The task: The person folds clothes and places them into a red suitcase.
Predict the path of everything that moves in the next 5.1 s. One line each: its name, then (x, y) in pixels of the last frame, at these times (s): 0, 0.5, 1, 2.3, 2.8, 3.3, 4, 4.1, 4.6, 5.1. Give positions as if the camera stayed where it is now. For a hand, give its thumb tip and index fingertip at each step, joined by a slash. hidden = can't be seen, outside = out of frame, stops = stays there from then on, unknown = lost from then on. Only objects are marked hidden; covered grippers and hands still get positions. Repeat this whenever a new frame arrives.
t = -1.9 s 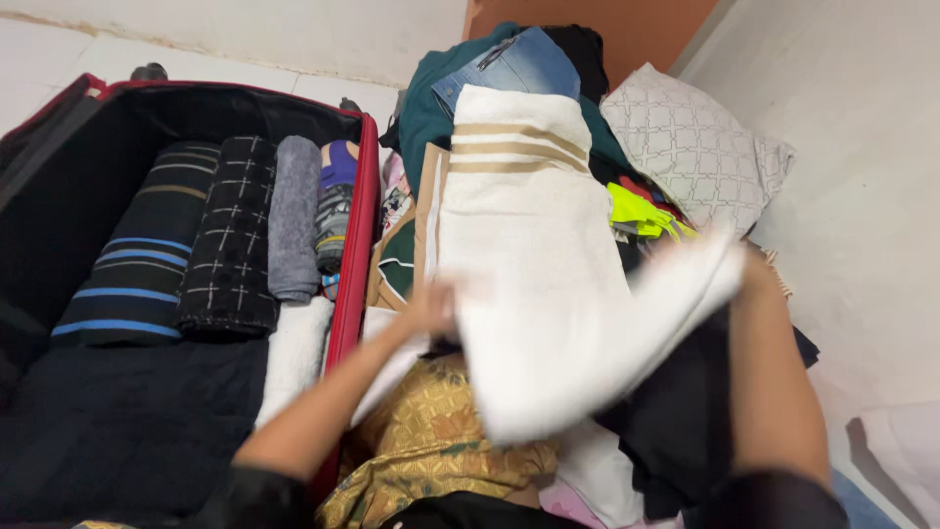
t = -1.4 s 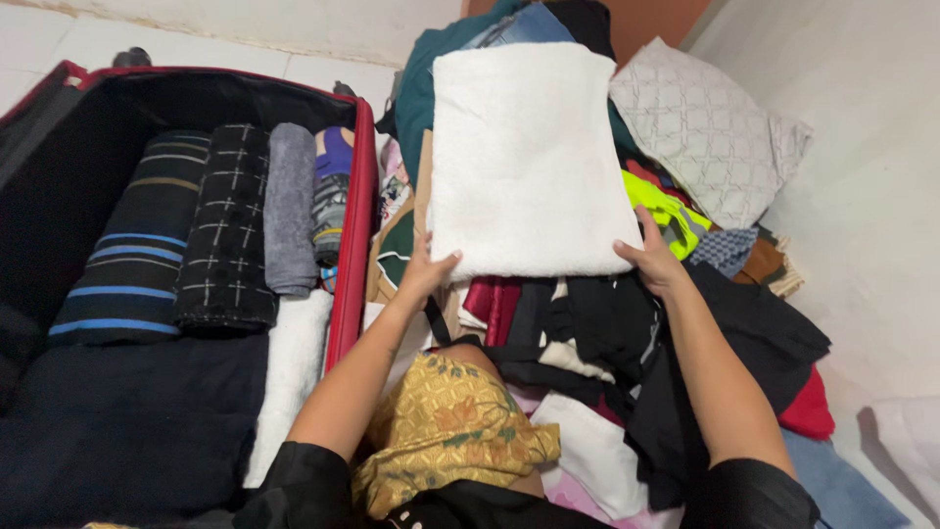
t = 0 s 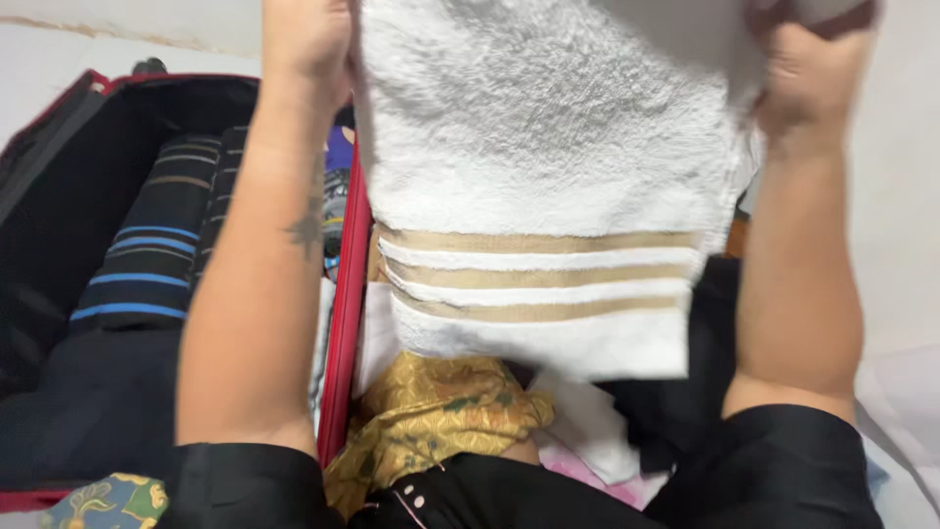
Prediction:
white towel with tan stripes: (543, 169) (576, 84) (553, 248) (544, 225) (543, 243) (530, 236) (530, 219) (526, 220) (530, 264) (521, 253)
right hand: (732, 30)/(745, 9) outside (652, 327)/(644, 311) (604, 278)/(608, 250) (587, 312)/(578, 281) (577, 268)/(580, 249) (543, 285)/(562, 235) (543, 266)/(553, 213) (559, 304)/(547, 257) (553, 259)/(535, 224)

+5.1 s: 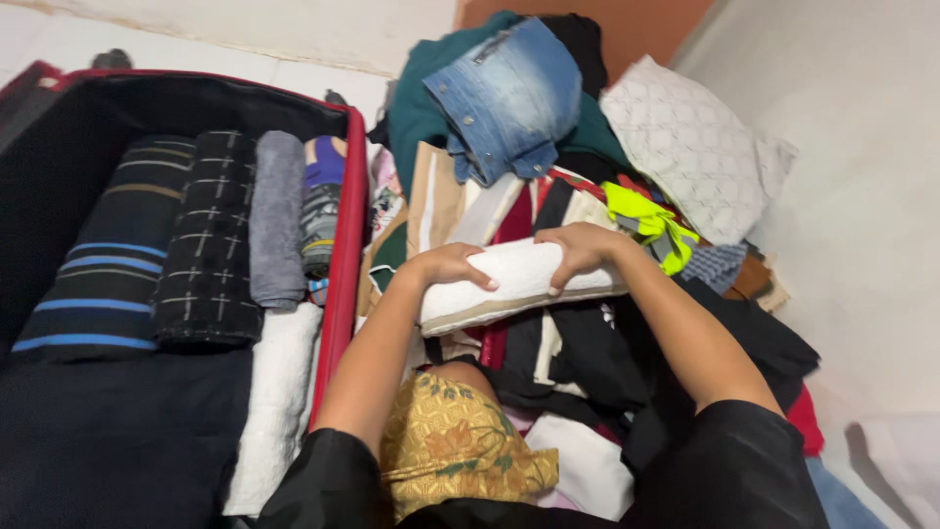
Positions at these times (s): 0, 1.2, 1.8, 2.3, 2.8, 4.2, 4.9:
white towel with tan stripes: (521, 282) (454, 317) outside (109, 384) (226, 378) (222, 370) (242, 377)
left hand: (491, 288)/(491, 264) (524, 321)/(499, 296) (229, 321)/(178, 264) (276, 371)/(250, 338) (306, 403)/(296, 379) (302, 453)/(307, 409) (302, 418)/(301, 405)
right hand: (556, 293)/(537, 250) (533, 299)/(518, 272) (283, 282)/(266, 272) (256, 299)/(234, 263) (280, 379)/(297, 369) (282, 337)/(292, 292) (299, 351)/(306, 344)

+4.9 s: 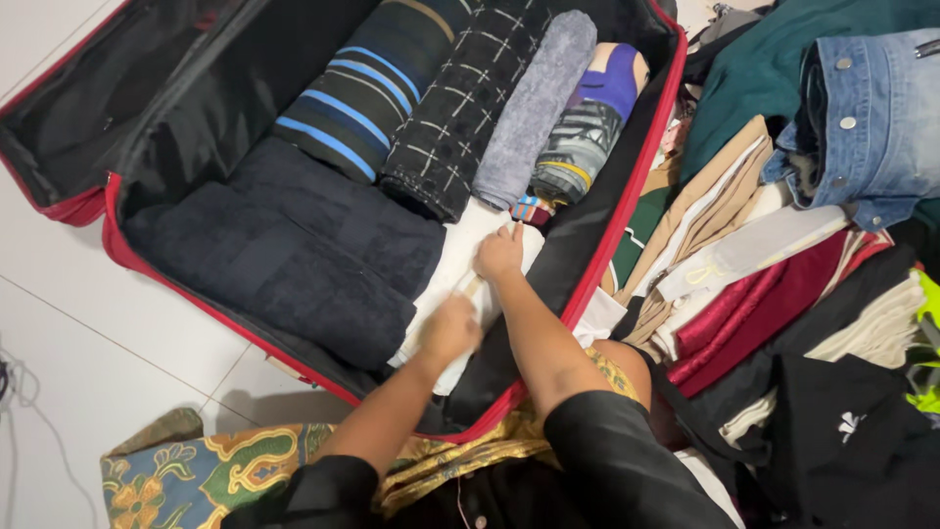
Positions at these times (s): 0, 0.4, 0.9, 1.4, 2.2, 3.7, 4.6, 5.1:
white towel with tan stripes: (482, 301) (477, 314) (474, 306) (485, 312) (558, 349) stops
plain white towel: hidden hidden hidden hidden (790, 263) (790, 263) (797, 284) (793, 345)
left hand: (471, 329)/(472, 314) (474, 367)/(450, 350) (468, 355)/(448, 341) (460, 355)/(443, 336) (625, 401)/(626, 380) (651, 333)/(646, 329) (740, 352)/(728, 312) (766, 354)/(761, 333)
right hand: (482, 253)/(489, 248) (484, 260)/(491, 253) (477, 252)/(500, 213) (461, 247)/(465, 206) (673, 289)/(699, 256) (703, 294)/(717, 265) (794, 345)/(802, 338) (818, 358)/(834, 356)

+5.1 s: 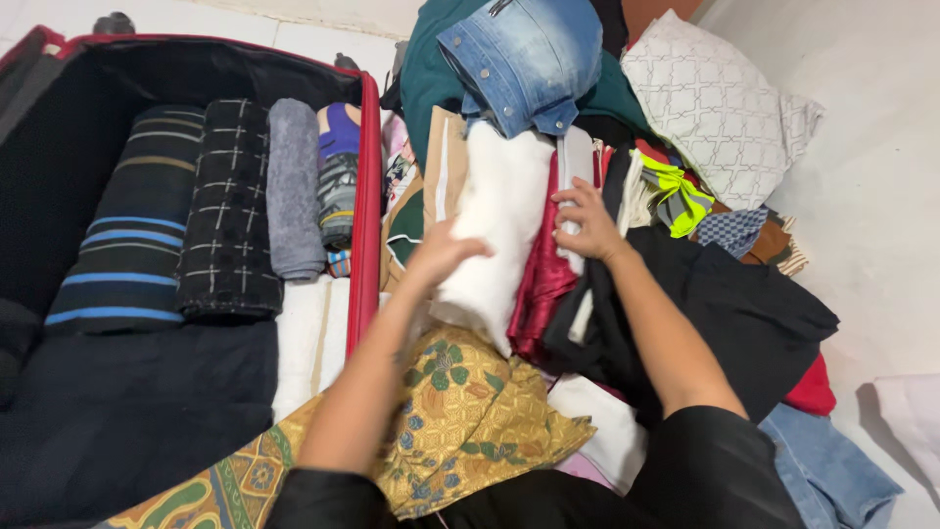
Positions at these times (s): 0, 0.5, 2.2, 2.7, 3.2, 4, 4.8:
plain white towel: (492, 235) (420, 297) hidden hidden (648, 102) (469, 316) (467, 277)
left hand: (482, 252)/(482, 242) (402, 366)/(400, 328) unknown
right hand: (555, 238)/(561, 229) (509, 230)/(513, 224) unknown

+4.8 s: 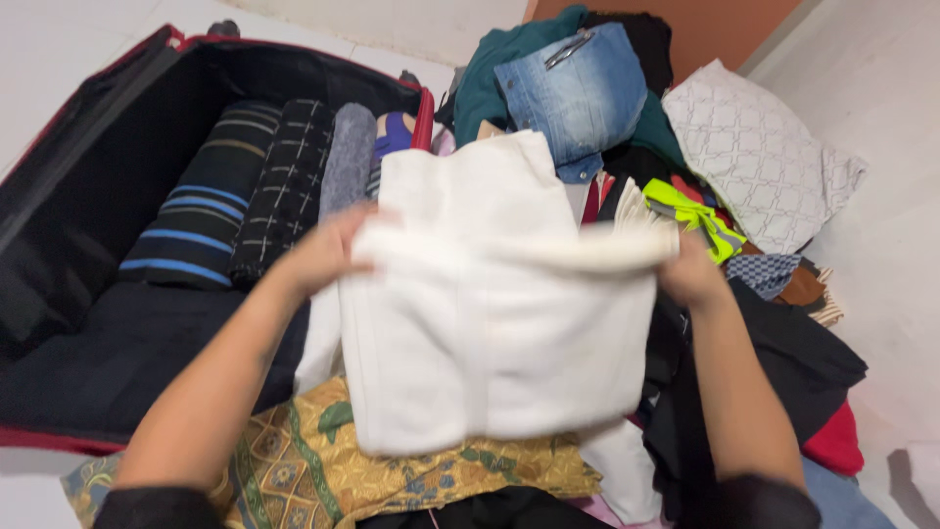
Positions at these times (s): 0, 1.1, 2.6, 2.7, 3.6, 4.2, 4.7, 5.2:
plain white towel: (492, 287) (479, 272) (479, 243) (496, 250) (481, 229) (484, 275) (483, 283) (476, 280)
left hand: (384, 268)/(398, 215) (392, 389)/(396, 345) (256, 113)/(249, 102) (241, 83)/(227, 88) (354, 300)/(362, 285) (379, 350)/(373, 336) (382, 355)/(379, 334) (378, 306)/(363, 301)
right hand: (645, 255)/(632, 237) (578, 389)/(587, 332) (714, 94)/(724, 77) (781, 71)/(774, 57) (659, 296)/(657, 280) (606, 336)/(606, 323) (607, 351)/(611, 338) (588, 322)/(598, 309)

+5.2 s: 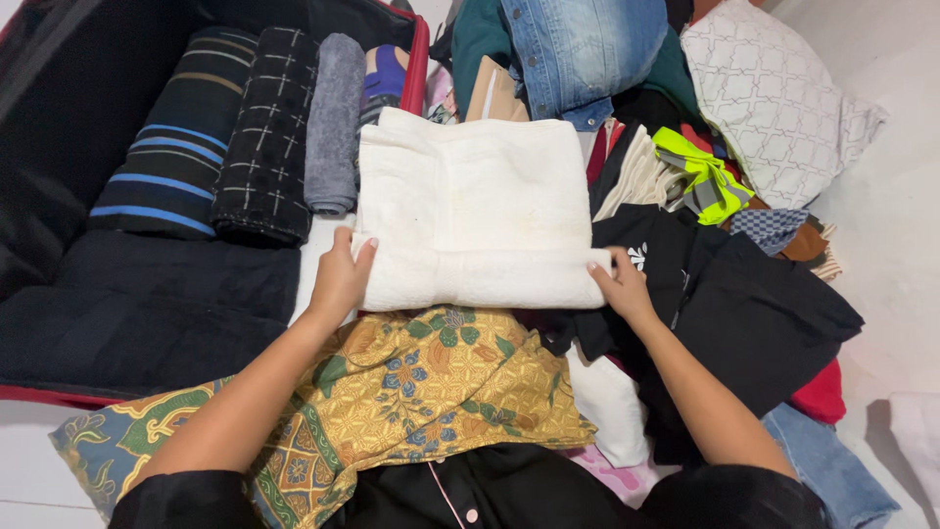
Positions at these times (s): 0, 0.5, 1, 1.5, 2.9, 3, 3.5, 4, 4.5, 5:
plain white towel: (477, 217) (477, 214) (473, 216) (481, 204) (511, 269) (506, 269) (519, 254) (517, 250) (517, 296) (517, 274)
left hand: (372, 242)/(357, 236) (416, 321)/(422, 268) (416, 300)/(423, 256) (385, 248)/(391, 218) (447, 336)/(458, 305) (433, 319)/(443, 300) (451, 279)/(486, 247) (456, 304)/(486, 252) (484, 363)/(510, 324) (458, 298)/(473, 272)
right hand: (592, 265)/(603, 252) (540, 309)/(548, 265) (560, 294)/(543, 257) (560, 245)/(556, 222) (609, 306)/(592, 271) (607, 304)/(581, 260) (603, 264)/(590, 235) (592, 305)/(593, 253) (614, 314)/(597, 297) (615, 280)/(577, 230)

